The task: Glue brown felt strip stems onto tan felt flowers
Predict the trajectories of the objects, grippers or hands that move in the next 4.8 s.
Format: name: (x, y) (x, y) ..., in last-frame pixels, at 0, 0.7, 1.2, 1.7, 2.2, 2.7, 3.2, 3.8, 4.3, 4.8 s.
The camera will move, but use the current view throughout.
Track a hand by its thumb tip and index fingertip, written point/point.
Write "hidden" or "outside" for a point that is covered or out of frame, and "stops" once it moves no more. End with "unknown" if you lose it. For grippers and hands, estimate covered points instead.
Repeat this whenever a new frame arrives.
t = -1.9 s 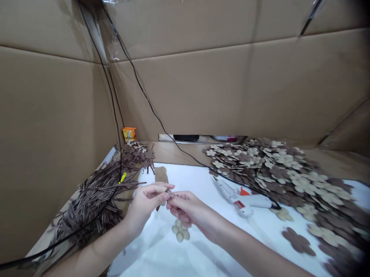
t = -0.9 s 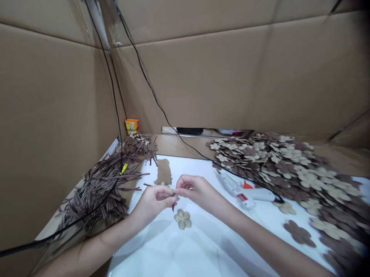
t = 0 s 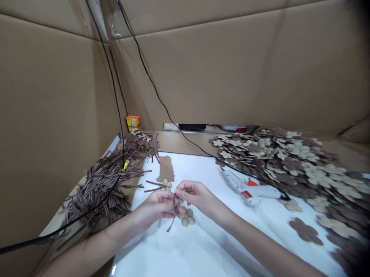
brown felt strip: (175, 202) (176, 196) (172, 197) (174, 205) (179, 210) (179, 215) (176, 206) (179, 214) (182, 209) (183, 202)
left hand: (180, 201)/(183, 203) (177, 199)/(177, 204) (176, 197)/(174, 201) (176, 199)/(170, 207) (180, 206)/(179, 216) (182, 212)/(179, 218) (178, 204)/(176, 210) (176, 203)/(179, 206) (175, 201)/(184, 208) (186, 213)/(191, 221)
right hand: (174, 189)/(178, 198) (176, 187)/(177, 193) (175, 194)/(171, 190) (170, 194)/(172, 199) (178, 200)/(180, 208) (179, 210)/(177, 207) (188, 232)/(174, 223) (172, 199)/(177, 201) (177, 197)/(181, 203) (178, 190)/(179, 194)

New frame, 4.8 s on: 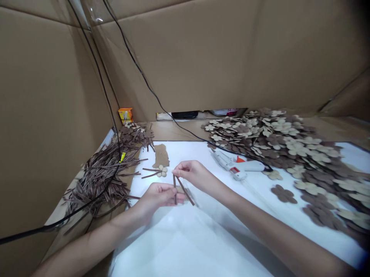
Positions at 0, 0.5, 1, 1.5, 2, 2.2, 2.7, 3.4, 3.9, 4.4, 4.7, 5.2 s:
brown felt strip: (177, 181) (179, 180) (183, 181) (180, 181) (180, 190) (182, 192) (185, 195) (194, 194) (185, 195) stops
tan felt flower: (182, 194) (182, 194) (182, 194) (182, 194) (182, 194) (182, 194) (182, 194) (183, 184) (181, 182) stops
left hand: (179, 189)/(185, 196) (180, 174)/(181, 176) (184, 175)/(185, 179) (182, 176)/(181, 181) (182, 188)/(181, 186) (185, 196)/(185, 192) (173, 191)/(179, 182) (178, 182)/(182, 175) (192, 192)/(189, 197) (186, 189)/(186, 198) (188, 188)/(186, 195) (192, 190)/(186, 196)
right hand: (172, 171)/(174, 175) (175, 168)/(177, 173) (178, 165)/(178, 171) (175, 169)/(176, 173) (179, 178)/(178, 181) (179, 181)/(179, 184) (184, 186)/(183, 190) (192, 183)/(195, 191) (185, 181)/(187, 190) (183, 183)/(184, 187) stops

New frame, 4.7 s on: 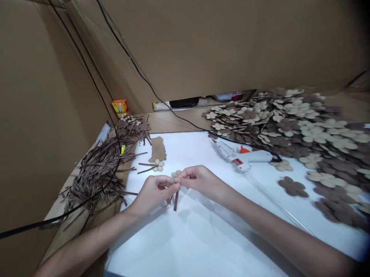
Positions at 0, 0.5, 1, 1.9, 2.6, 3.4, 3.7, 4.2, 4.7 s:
brown felt strip: (176, 194) (178, 193) (178, 193) (174, 187) (174, 186) (175, 190) (174, 189) (173, 191) (165, 186)
left hand: (181, 185)/(180, 191) (185, 187)/(181, 193) (184, 191)/(181, 196) (175, 191)/(172, 196) (171, 187)/(171, 191) (180, 181)/(180, 185) (179, 179)/(180, 184) (179, 179)/(177, 187) (171, 181)/(170, 188)
right hand: (177, 182)/(178, 185) (176, 181)/(177, 183) (177, 178)/(178, 183) (174, 174)/(176, 178) (174, 173)/(178, 180) (177, 176)/(178, 181) (177, 176)/(178, 181) (179, 174)/(179, 181) (184, 185)/(178, 180)

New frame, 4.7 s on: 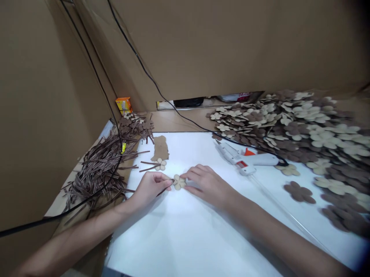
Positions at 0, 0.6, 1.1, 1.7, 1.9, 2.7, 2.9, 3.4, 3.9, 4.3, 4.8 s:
brown felt strip: (167, 185) (173, 186) (169, 189) (170, 189) (170, 189) (175, 184) (177, 183) (177, 183) (179, 183) (178, 182) (169, 188)
left hand: (173, 181)/(172, 187) (176, 186)/(169, 164) (180, 185)/(168, 165) (180, 183)/(172, 165) (181, 183)/(178, 176) (181, 181)/(177, 190) (179, 180)/(177, 188) (178, 182)/(174, 189) stops
right hand: (186, 185)/(180, 180) (189, 181)/(180, 179) (186, 185)/(179, 181) (182, 180)/(182, 184) (182, 179)/(181, 183) (182, 179)/(182, 185) (183, 178)/(184, 184) (187, 182)/(182, 178) (187, 182)/(182, 180) (187, 182)/(182, 181) (192, 186)/(180, 180)

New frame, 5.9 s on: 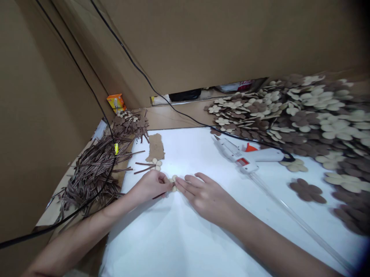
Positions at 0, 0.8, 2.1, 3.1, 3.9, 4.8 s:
brown felt strip: (162, 193) (162, 193) (166, 186) (172, 188) (177, 206) (170, 202)
tan felt flower: (175, 183) (175, 183) (175, 183) (180, 182) (178, 190) (171, 188)
left hand: (173, 185)/(167, 193) (174, 184)/(169, 191) (158, 181)/(154, 186) (178, 180)/(170, 185) (178, 191)/(173, 192) (175, 186)/(170, 193)
right hand: (189, 192)/(175, 183) (189, 188)/(174, 184) (190, 191)/(176, 182) (203, 183)/(186, 168) (175, 194)/(183, 203) (170, 199)/(177, 209)

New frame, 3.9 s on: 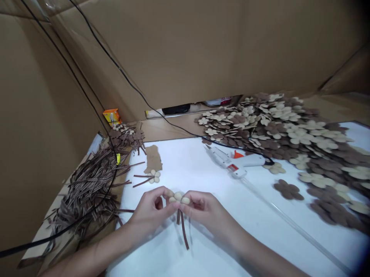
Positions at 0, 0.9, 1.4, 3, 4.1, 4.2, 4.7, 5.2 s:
brown felt strip: (180, 217) (173, 213) (173, 216) (174, 213) (182, 211) (183, 213) (182, 206) (182, 206)
tan felt flower: (179, 200) (172, 199) (171, 201) (173, 199) (175, 203) stops
left hand: (180, 201)/(174, 203) (177, 197)/(171, 204) (176, 196)/(172, 206) (173, 197)/(168, 204) (179, 208)/(171, 212) (177, 210)/(169, 212) (177, 204)/(172, 209) (178, 204)/(175, 210)
right hand: (177, 204)/(186, 213) (173, 210)/(180, 220) (175, 211)/(177, 220) unknown

